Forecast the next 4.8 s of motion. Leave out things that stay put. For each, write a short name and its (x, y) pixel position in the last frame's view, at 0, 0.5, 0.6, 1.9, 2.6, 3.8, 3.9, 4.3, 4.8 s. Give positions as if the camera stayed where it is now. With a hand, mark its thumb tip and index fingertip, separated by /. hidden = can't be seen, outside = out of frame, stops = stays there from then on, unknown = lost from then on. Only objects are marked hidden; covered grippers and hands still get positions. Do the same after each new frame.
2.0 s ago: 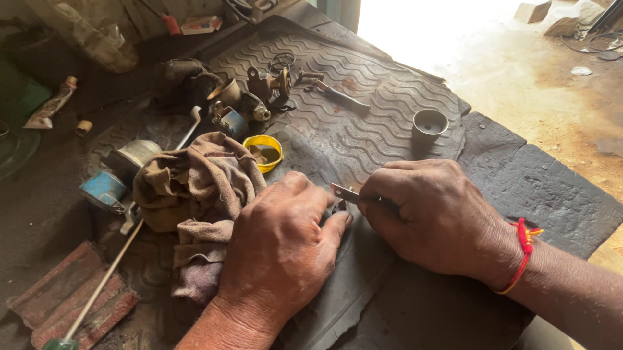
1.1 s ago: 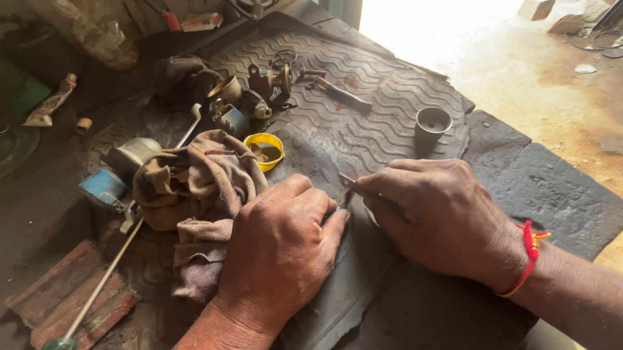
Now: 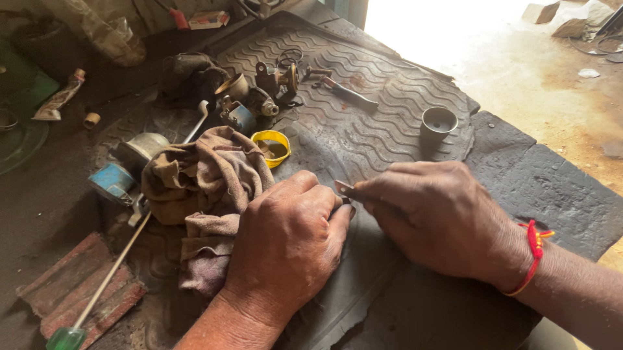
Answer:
flat metal hacksaw blade: (358, 196) (357, 196) (358, 195) (384, 148) (359, 198) (365, 190) (361, 199) (359, 171) hidden
left hand: (348, 209)/(325, 218) (348, 211)/(327, 216) (347, 211)/(328, 215) (347, 212)/(325, 214) (348, 213)/(329, 217) (346, 216)/(328, 212) (345, 214)/(328, 210) (347, 216)/(327, 211) (354, 215)/(338, 206)
right hand: (372, 209)/(356, 193) (369, 206)/(353, 193) (370, 204)/(355, 191) (403, 164)/(398, 146) (376, 215)/(364, 197) (372, 202)/(363, 190) (373, 215)/(366, 205) (369, 177)/(365, 173) (271, 125)/(265, 116)

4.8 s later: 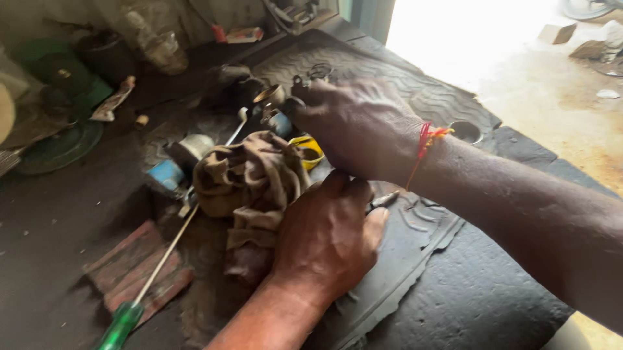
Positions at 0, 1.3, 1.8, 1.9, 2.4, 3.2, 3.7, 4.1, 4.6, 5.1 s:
small metal shaft part: (381, 201) (375, 192) (368, 185) (368, 183) (358, 173) (359, 175) (359, 176) (360, 177) (362, 178) hidden
reddish-brown sandpaper piece: (139, 274) (424, 121) (396, 185) (392, 181) (396, 173) (393, 203) (390, 190) (389, 201) (386, 199) (386, 206)
left hand: (383, 217)/(366, 209) (366, 187)/(352, 197) (349, 170)/(336, 199) (350, 169)/(337, 197) (343, 165)/(333, 191) (357, 177)/(347, 184) stops
right hand: (308, 132)/(302, 124) (421, 90)/(388, 69) (402, 145)/(387, 137) (404, 138)/(378, 135) (417, 152)/(401, 152) (382, 161)/(383, 169) (396, 154)/(388, 146) (383, 186)/(380, 173) (387, 169)/(388, 163) (392, 182)/(373, 168)

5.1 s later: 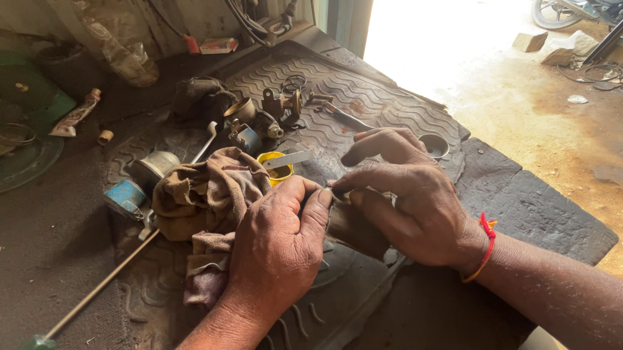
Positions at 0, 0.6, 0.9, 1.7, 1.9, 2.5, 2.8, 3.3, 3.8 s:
reddish-brown sandpaper piece: (354, 224) (347, 216) (348, 211) (346, 225) (348, 215) (350, 227) (338, 221) (355, 242) (383, 249)
left hand: (326, 192)/(319, 203) (325, 189)/(318, 203) (328, 193)/(320, 198) (327, 196)/(317, 194) (326, 194)/(316, 195) (334, 204)/(323, 202) (324, 182)/(325, 219) (336, 195)/(309, 224) (356, 200)/(327, 221)
right hand: (360, 197)/(340, 184) (332, 229)/(337, 197) (336, 216)/(342, 201) (338, 213)/(327, 188) (337, 209)/(341, 179) (342, 221)/(344, 204) (348, 219)/(344, 204) (342, 218)/(351, 213) (362, 211)/(349, 226)

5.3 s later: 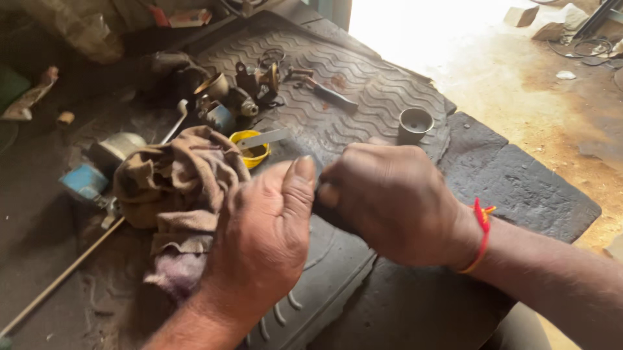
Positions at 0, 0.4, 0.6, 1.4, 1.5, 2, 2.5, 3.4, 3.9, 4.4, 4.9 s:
reddish-brown sandpaper piece: (333, 214) (320, 198) (347, 215) (366, 170) (372, 167) (333, 209) (328, 207) (350, 221) (343, 219) (325, 222) (321, 218)
left hand: (311, 162)/(309, 201) (304, 159)/(302, 204) (313, 171)/(301, 204) (284, 155)/(281, 157) (282, 154)/(280, 155) (311, 174)/(299, 166) (310, 166)/(294, 195) (307, 172)/(298, 183) (310, 172)/(293, 200) (306, 168)/(295, 200) (309, 173)/(297, 200)
right hand: (325, 196)/(336, 187) (313, 204)/(324, 186) (333, 203)/(326, 178) (368, 138)/(343, 143) (374, 131)/(347, 142) (327, 187)/(316, 175) (326, 205)/(326, 183) (326, 191)/(338, 210) (328, 201)/(343, 199) (325, 212)/(315, 198) (316, 208)/(327, 195)

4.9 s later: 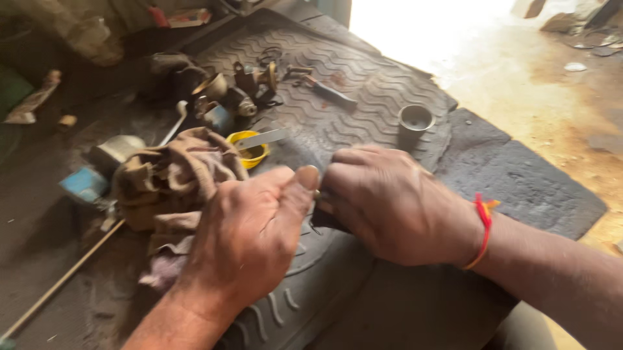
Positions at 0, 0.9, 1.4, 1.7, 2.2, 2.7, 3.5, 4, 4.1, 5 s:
small metal shaft part: hidden (322, 188) (283, 149) (290, 157) (294, 161) (278, 160) (297, 160) hidden hidden hidden
reddish-brown sandpaper piece: (327, 216) (333, 210) (343, 193) (342, 217) (352, 202) (362, 188) (348, 143) (327, 160) (327, 156) (325, 173)
left hand: (315, 172)/(304, 198) (314, 157)/(303, 198) (283, 160)/(280, 151) (288, 171)/(284, 154) (293, 169)/(289, 154) (273, 152)/(277, 144) (286, 160)/(289, 158) (330, 189)/(328, 179) (322, 179)/(321, 174) (319, 173)/(324, 176)
right hand: (323, 206)/(334, 194) (331, 206)/(347, 191) (340, 193)/(352, 178) (336, 228)/(334, 203) (348, 224)/(318, 204) (360, 156)/(350, 149) (353, 155)/(330, 137) (337, 159)/(315, 152) (341, 174)/(310, 153) (333, 186)/(329, 172)

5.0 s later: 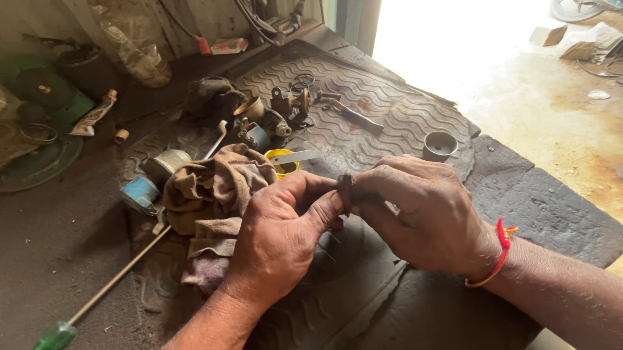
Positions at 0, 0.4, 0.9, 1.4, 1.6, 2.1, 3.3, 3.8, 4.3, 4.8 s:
small metal shaft part: hidden hidden hidden hidden hidden hidden hidden hidden (304, 168) (323, 176)
reddish-brown sandpaper piece: (349, 194) (352, 193) (360, 203) (398, 224) (378, 226) (357, 226) (349, 194) (360, 201) (352, 191) (370, 172)
left hand: (342, 194)/(346, 198) (339, 196)/(335, 184) (347, 205)/(347, 212) (363, 214)/(361, 207) (362, 211)/(350, 215) (344, 200)/(354, 231) (331, 192)/(322, 191) (340, 180)/(336, 196) (280, 159)/(294, 161) (313, 181)/(327, 166)
right hand: (355, 207)/(352, 194) (363, 207)/(355, 191) (368, 212)/(362, 206) (387, 195)/(384, 190) (379, 206)/(385, 202) (380, 216)/(376, 212) (355, 200)/(354, 186) (362, 187)/(360, 188) (365, 183)/(366, 188) (381, 164)/(373, 158)

